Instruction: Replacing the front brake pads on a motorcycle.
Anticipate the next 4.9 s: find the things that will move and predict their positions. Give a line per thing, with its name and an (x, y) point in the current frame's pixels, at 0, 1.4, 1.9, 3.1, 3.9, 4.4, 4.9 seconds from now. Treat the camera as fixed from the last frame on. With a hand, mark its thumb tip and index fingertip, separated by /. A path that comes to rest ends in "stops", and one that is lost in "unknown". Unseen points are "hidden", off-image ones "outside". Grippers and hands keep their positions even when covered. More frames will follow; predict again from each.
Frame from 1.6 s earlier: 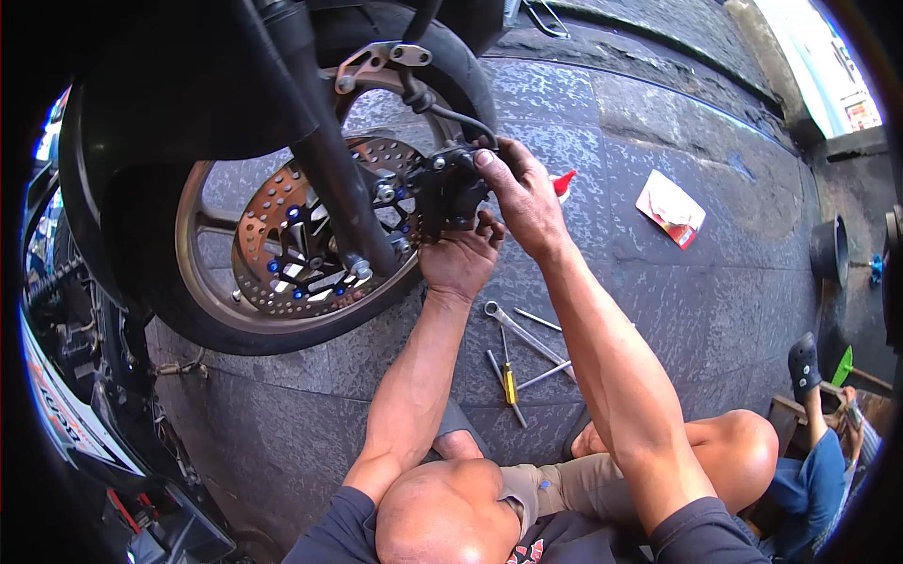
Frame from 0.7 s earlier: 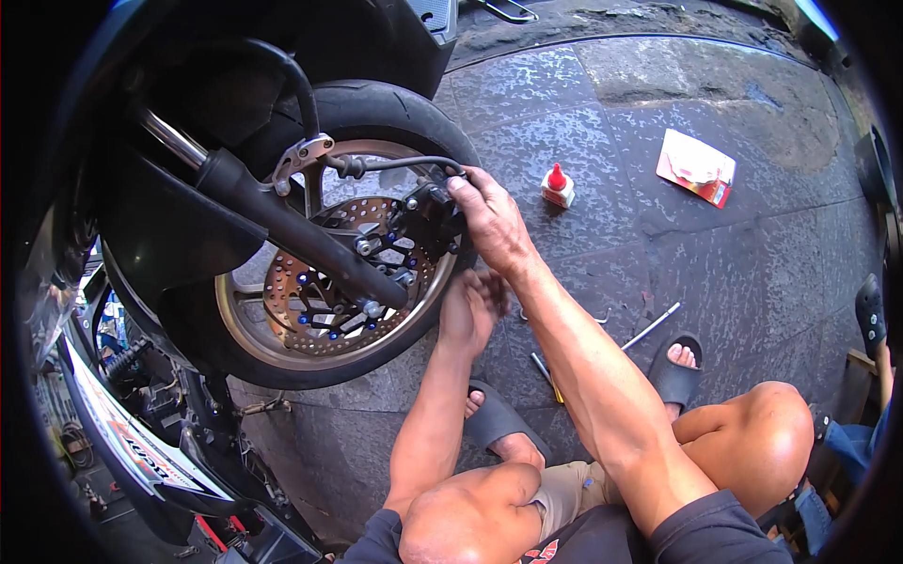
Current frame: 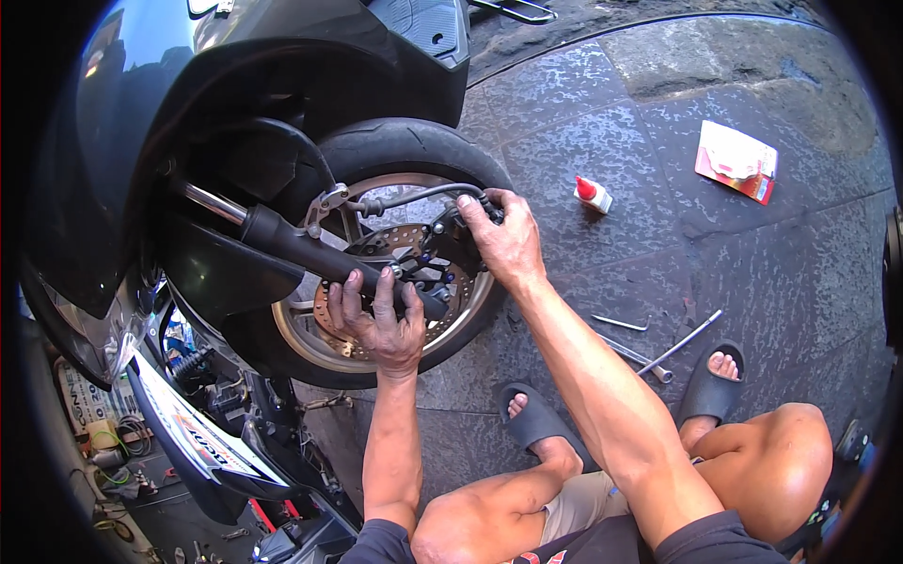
black brake caliper: (463, 234) (459, 236) (460, 237) (468, 238) (490, 208) (469, 227) (458, 228)
motorcycle front wheel with brake disc: (384, 271) (384, 271) (384, 271) (384, 271) (393, 288) (392, 272) (391, 277)
left hand: (403, 286)/(388, 270) (448, 302)/(447, 295) (545, 362)/(540, 344) (357, 368)/(341, 366) (308, 408)/(300, 377) (282, 394)/(287, 361) (281, 386)/(286, 354)
right hand: (464, 202)/(492, 196) (465, 203)/(490, 195) (467, 204)/(492, 195) (463, 213)/(495, 193) (469, 194)/(503, 173) (458, 216)/(483, 189) (452, 214)/(482, 195)

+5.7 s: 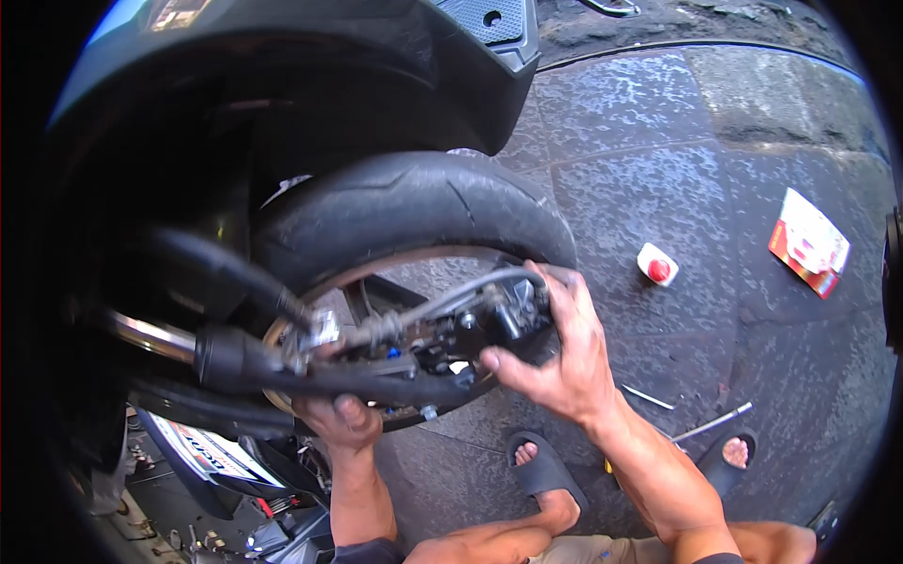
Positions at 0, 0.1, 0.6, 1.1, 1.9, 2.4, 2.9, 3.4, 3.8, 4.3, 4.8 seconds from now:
black brake caliper: (505, 316) (507, 317) (504, 330) (503, 334) (503, 320) (531, 281) (581, 276) (555, 273) (525, 305) (516, 312) (526, 327)
motorcycle front wheel with brake disc: (416, 303) (410, 298) (424, 283) (424, 283) (412, 309) (393, 334) (423, 312) (402, 326) (387, 339) (423, 321) (423, 321)
left hand: (346, 405)/(330, 348) (343, 414)/(333, 364) (342, 443)/(322, 401) (321, 437)/(296, 395) (354, 399)/(319, 345) (398, 348)/(379, 334) (350, 357)/(364, 336) (362, 339)/(374, 326) (349, 353)/(355, 344) (373, 449)/(343, 427) (548, 339)/(469, 358)
right hand: (492, 355)/(533, 265) (486, 364)/(532, 267) (478, 366)/(521, 291) (480, 364)/(519, 294) (482, 338)/(532, 264) (522, 275)/(542, 239) (570, 247)/(566, 232) (572, 225)/(559, 229) (521, 271)/(549, 274) (530, 306)/(557, 276) (566, 330)/(557, 296)

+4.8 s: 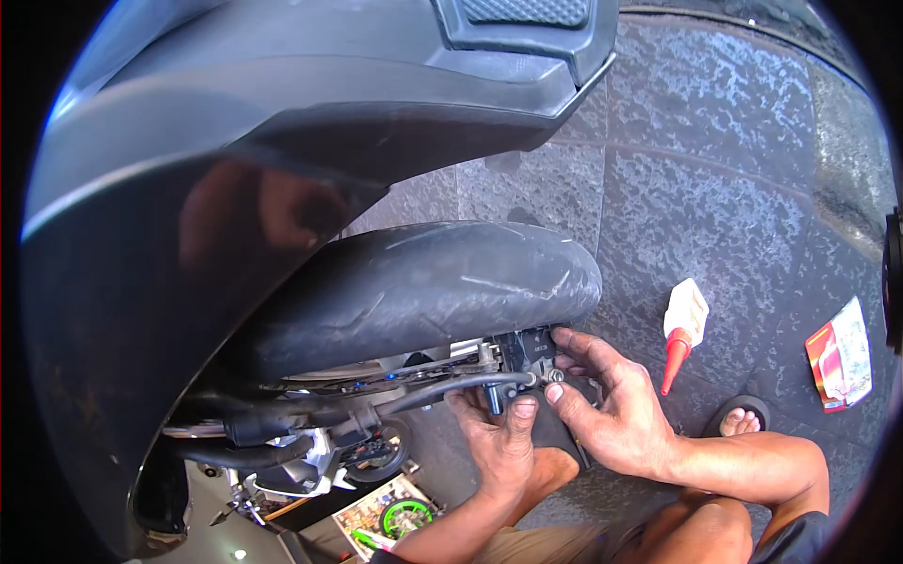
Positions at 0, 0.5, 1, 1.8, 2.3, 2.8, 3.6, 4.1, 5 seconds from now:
black brake caliper: (522, 367) (526, 382) (520, 389) (522, 389) (521, 387) (515, 386) (517, 391) (511, 385) (540, 410)
left hand: (529, 406)/(469, 364) (518, 408)/(464, 370) (511, 416)/(458, 374) (521, 416)/(471, 375) (522, 414)/(468, 372) (517, 405)/(465, 376) (527, 402)/(472, 375) (516, 401)/(468, 374) (444, 409)/(508, 371)
right hand: (555, 390)/(565, 333) (569, 422)/(564, 351) (548, 374)/(544, 361) (548, 376)/(531, 374) (545, 370)/(525, 367) (546, 365)/(520, 366) (544, 362)/(516, 373) (539, 363)/(509, 373) (559, 454)/(570, 405)

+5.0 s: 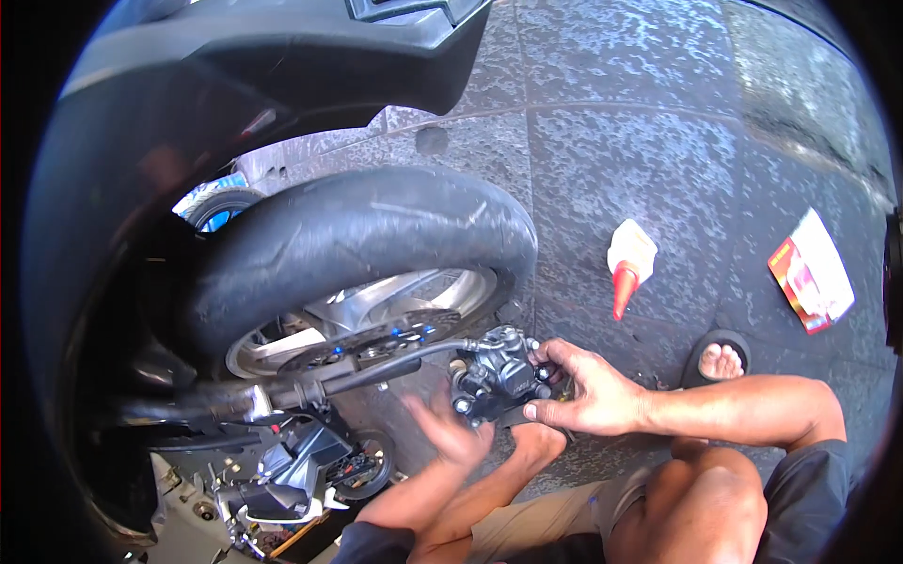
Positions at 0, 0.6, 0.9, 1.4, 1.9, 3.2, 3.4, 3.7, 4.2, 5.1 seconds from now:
black brake caliper: (499, 374) (482, 434) (440, 429) (447, 380) (409, 423) (432, 441) (432, 446) (435, 446) (455, 454) (503, 383)
T-handle socket wrench: hidden (606, 412) (606, 412) (610, 413) (603, 438) (563, 541) (558, 540) (576, 521) (628, 458) outside
left hand: (400, 386)/(463, 343) (445, 400)/(497, 389) (385, 395)/(455, 389) (422, 383)/(436, 345) (381, 424)/(415, 402) (424, 471)/(415, 380) (426, 477)/(424, 391) (432, 474)/(423, 394) (475, 478)/(423, 417) (481, 371)/(517, 367)
right hand: (528, 416)/(531, 365) (642, 353)/(671, 347) (678, 367)/(701, 348) (613, 417)/(607, 405) (600, 429)/(595, 416) outside outside outside (732, 471)/(728, 471) unknown

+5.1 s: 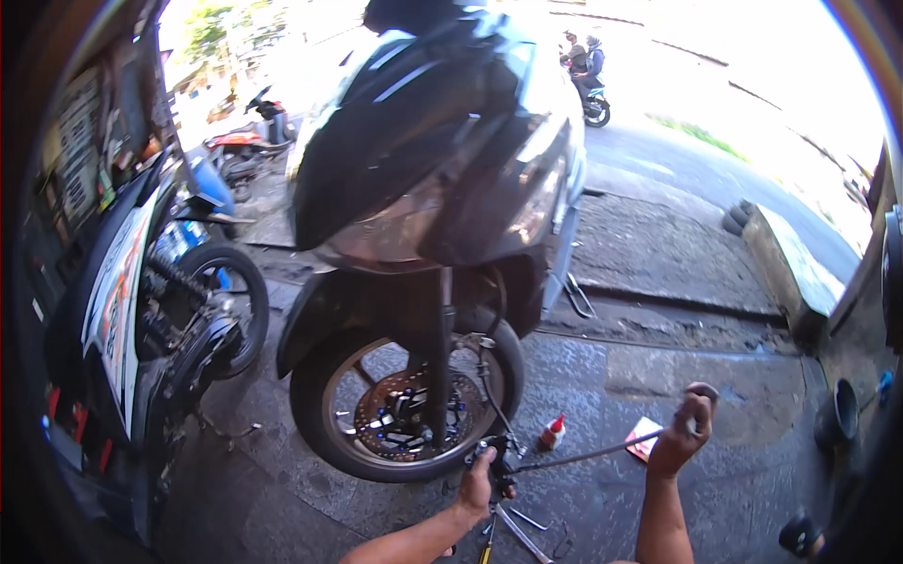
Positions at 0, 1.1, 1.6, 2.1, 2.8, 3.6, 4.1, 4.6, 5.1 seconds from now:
T-handle socket wrench: (607, 451) (597, 447) (589, 449) (594, 454) (602, 441) (600, 453) (618, 477) (579, 529) (579, 529)
left hand: (490, 448)/(507, 454) (497, 445)/(510, 449) (479, 444)/(499, 450) (478, 446)/(497, 449) (481, 437)/(504, 439) (474, 436)/(506, 441) (454, 436)/(489, 443) (468, 445)/(499, 450) (457, 493)/(470, 436)
right hand: (695, 393)/(682, 412) (704, 392)/(699, 369) (686, 406)/(680, 392) (676, 418)/(666, 409) (716, 391)/(709, 366) (723, 384)/(700, 422) (637, 457)/(630, 479) (558, 498)/(562, 493) (506, 480)/(513, 492)

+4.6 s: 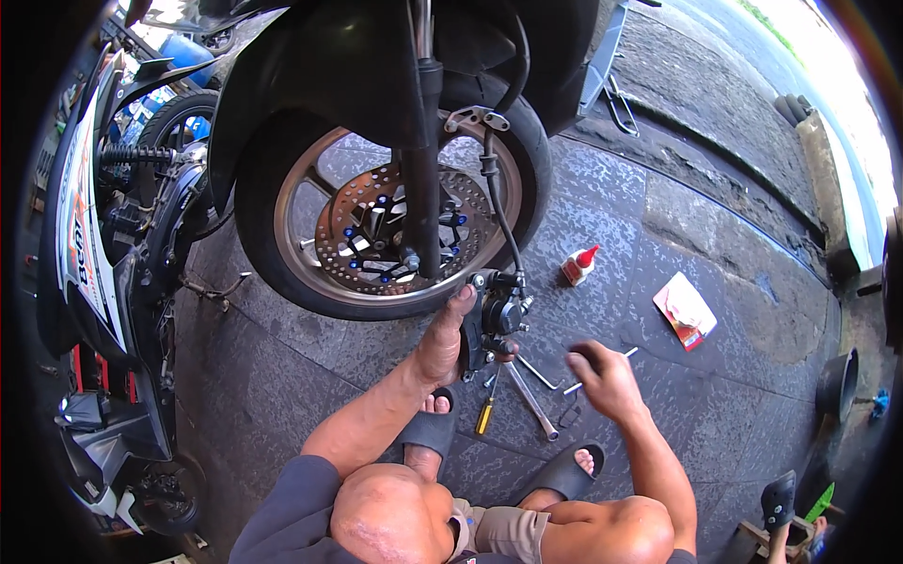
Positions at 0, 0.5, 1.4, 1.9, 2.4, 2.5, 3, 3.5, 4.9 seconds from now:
black brake caliper: (494, 316) (487, 308) (491, 316) (493, 327) (493, 325) (494, 323) (493, 322) (519, 319) (494, 302)
left hand: (466, 282)/(509, 289) (441, 367)/(469, 269) (498, 378)/(499, 269) (492, 382)/(498, 275) (491, 382)/(499, 274) (491, 382)/(499, 274) (494, 374)/(499, 271) (515, 373)/(506, 271) (491, 364)/(485, 248)
right hand: (576, 361)/(580, 353) (514, 343)/(523, 359) (510, 365)/(523, 382) (516, 373)/(525, 388) (519, 378)/(536, 379) (519, 376)/(539, 372) (516, 373)/(534, 369) (556, 366)/(516, 303) (522, 335)/(533, 352)

